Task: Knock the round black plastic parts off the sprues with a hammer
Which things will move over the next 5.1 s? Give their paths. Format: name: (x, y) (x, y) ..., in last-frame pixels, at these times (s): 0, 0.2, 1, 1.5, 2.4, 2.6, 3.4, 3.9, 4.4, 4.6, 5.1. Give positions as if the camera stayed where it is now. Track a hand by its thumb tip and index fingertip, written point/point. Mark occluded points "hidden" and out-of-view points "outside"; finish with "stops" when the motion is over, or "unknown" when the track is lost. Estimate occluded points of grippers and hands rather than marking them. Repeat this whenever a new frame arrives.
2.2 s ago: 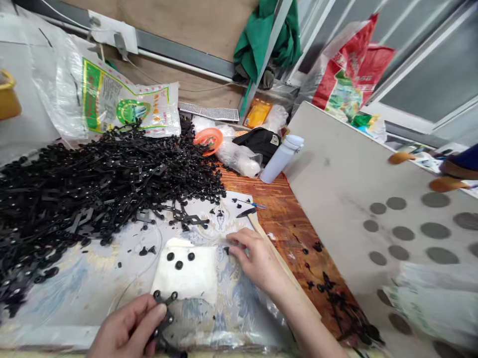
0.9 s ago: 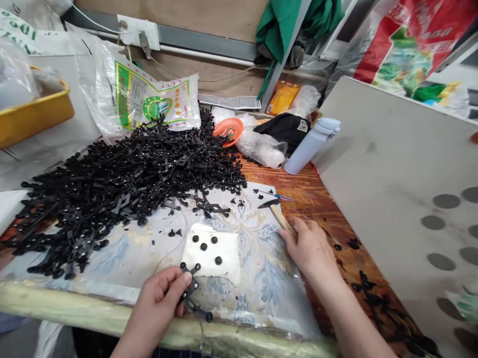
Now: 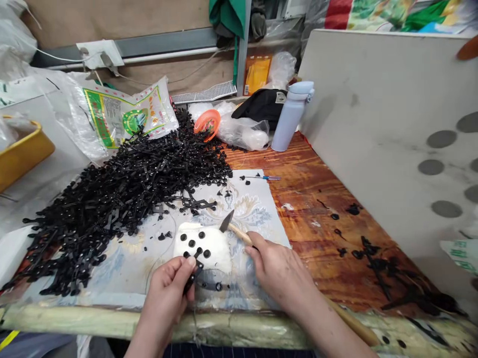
wooden-handled hammer: (240, 234) (243, 235) (247, 236) (247, 235) (225, 242) (215, 253) (200, 238) (191, 234) (197, 243) (201, 241) (218, 233)
black plastic cross-linked piece: (196, 273) (200, 273) (201, 272) (202, 273) (202, 275) (201, 279) (207, 289) (177, 285) (164, 279) (164, 273) (175, 259)
left hand: (198, 254)/(195, 276) (202, 254)/(199, 276) (205, 255)/(199, 276) (206, 257)/(197, 281) (203, 259)/(192, 284) (201, 261)/(191, 285) (203, 295)/(200, 302) (189, 275)/(187, 296) (178, 267)/(179, 271) (178, 258)/(173, 271) (187, 246)/(181, 266)
right hand: (254, 249)/(248, 244) (255, 250)/(248, 244) (255, 249)/(249, 241) (254, 248)/(247, 237) (252, 270)/(232, 235) (251, 270)/(227, 242) (200, 269)/(203, 249) (204, 253)/(210, 256) (221, 255)/(211, 245) (224, 253)/(215, 252) (232, 247)/(225, 250)

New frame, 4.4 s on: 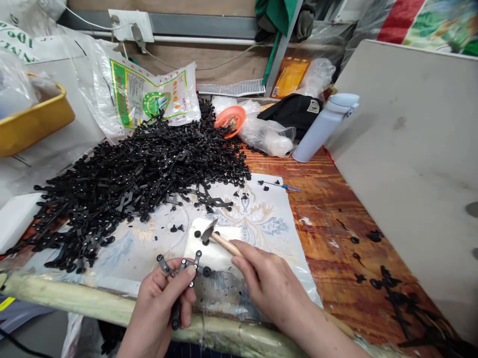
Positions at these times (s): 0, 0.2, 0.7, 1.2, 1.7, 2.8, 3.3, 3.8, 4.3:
wooden-handled hammer: (228, 246) (230, 245) (242, 240) (244, 241) (246, 240) (229, 237) (229, 237) (243, 221) (254, 230)
black plastic cross-linked piece: (179, 274) (180, 268) (192, 255) (193, 255) (192, 256) (191, 251) (189, 250) (206, 267) (225, 280)
left hand: (197, 265)/(193, 267) (196, 255)/(188, 267) (205, 243)/(196, 263) (207, 246)/(195, 256) (207, 246)/(196, 254) (205, 243)/(192, 252) (203, 244)/(189, 249) (219, 264)/(207, 266) (229, 330)/(215, 275)
right hand: (239, 259)/(227, 246) (243, 258)/(231, 254) (252, 253)/(241, 254) (254, 254)/(241, 252) (258, 252)/(244, 252) (250, 253)/(233, 228) (246, 255)/(229, 232) (236, 241)/(238, 240) (232, 242)/(236, 239)

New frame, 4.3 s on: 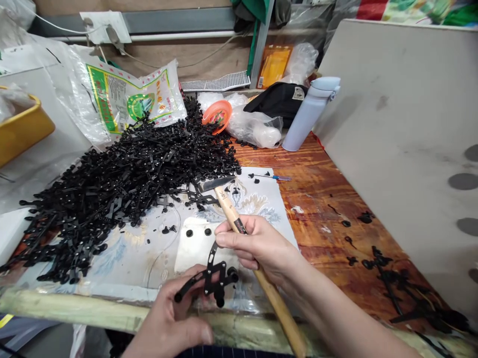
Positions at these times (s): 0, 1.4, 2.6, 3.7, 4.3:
wooden-handled hammer: (238, 225) (238, 218) (244, 230) (246, 234) (228, 243)
black plastic cross-linked piece: (211, 277) (187, 266) (189, 264) (190, 267) (189, 262)
left hand: (214, 326)/(203, 273) (193, 258)/(195, 260) (198, 254)/(200, 258) (201, 255)/(201, 262) (199, 252)/(189, 275)
right hand: (214, 239)/(221, 235) (242, 224)/(246, 243) (251, 242)/(253, 257) (256, 257)/(241, 223) (247, 259)/(227, 234)

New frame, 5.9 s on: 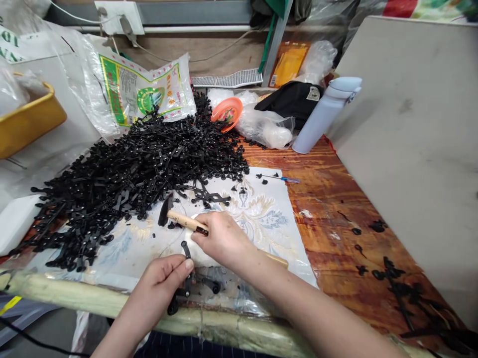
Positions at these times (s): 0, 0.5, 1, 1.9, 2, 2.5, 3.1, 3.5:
wooden-handled hammer: (191, 224) (230, 222) (235, 236) (234, 235) (234, 235) (234, 235) (231, 233) (221, 242)
black plastic cross-linked piece: (189, 276) (192, 277) (199, 268) (199, 266) (200, 265) (201, 267) (196, 267) (195, 269)
left hand: (195, 258)/(180, 282) (198, 261)/(179, 278) (205, 252)/(190, 271) (207, 249)/(191, 266) (206, 249)/(192, 268) (209, 252)/(192, 270) stops
right hand: (200, 234)/(198, 235) (224, 235)/(223, 233) (249, 248)/(243, 252) (251, 248)/(244, 247) (251, 248)/(244, 249) (251, 248)/(241, 241) (245, 253)/(229, 225) (240, 254)/(224, 230)

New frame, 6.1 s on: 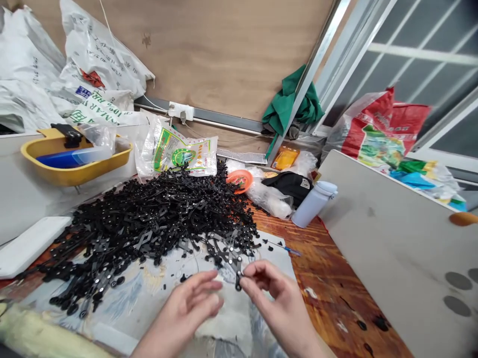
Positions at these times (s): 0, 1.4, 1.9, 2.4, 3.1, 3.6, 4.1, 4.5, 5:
wooden-handled hammer: hidden (296, 328) (296, 328) (296, 328) (296, 328) (296, 328) (296, 328) (276, 290) (294, 296)
black plastic cross-linked piece: (233, 266) hidden hidden (157, 331) (156, 332) (157, 333) (156, 336) (155, 342) outside
right hand: (242, 269)/(245, 270) (252, 233)/(255, 228) (228, 231)/(233, 225) (232, 240)/(233, 236) (244, 325)/(234, 319) (218, 331)/(213, 340) (216, 299)/(214, 311) (277, 291)/(279, 283) (291, 295)/(287, 295)

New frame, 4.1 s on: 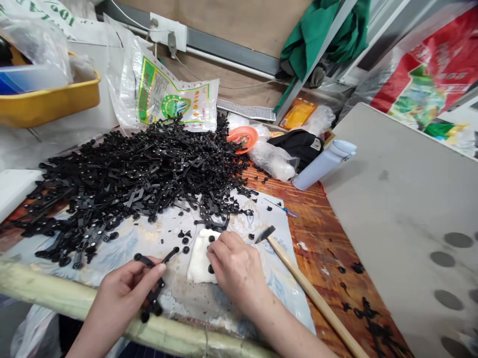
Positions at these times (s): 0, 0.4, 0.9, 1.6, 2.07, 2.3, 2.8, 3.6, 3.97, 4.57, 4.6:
wooden-handled hammer: (308, 287) (275, 242) (289, 246) (309, 271) (323, 279) (318, 287) (293, 281) (282, 267) stops
black plastic cross-linked piece: (155, 278) (153, 285) (212, 309) (225, 310) (227, 310) (226, 309) (224, 314) (209, 298) stops
left hand: (165, 267)/(159, 271) (169, 269)/(164, 276) (223, 285)/(217, 296) (240, 291)/(226, 297) (240, 289)/(225, 304) (239, 288)/(225, 306) (237, 286)/(221, 312) (219, 284)/(199, 306) (220, 282)/(200, 304) (224, 285)/(197, 304) (223, 285)/(197, 304)
right hand: (213, 249)/(211, 258) (272, 242)/(275, 235) (284, 244)/(279, 244) (290, 269)/(279, 267) (294, 280)/(279, 275) (287, 293)/(274, 293) (276, 288)/(261, 284) (274, 274)/(266, 273) (277, 278)/(268, 276) stops

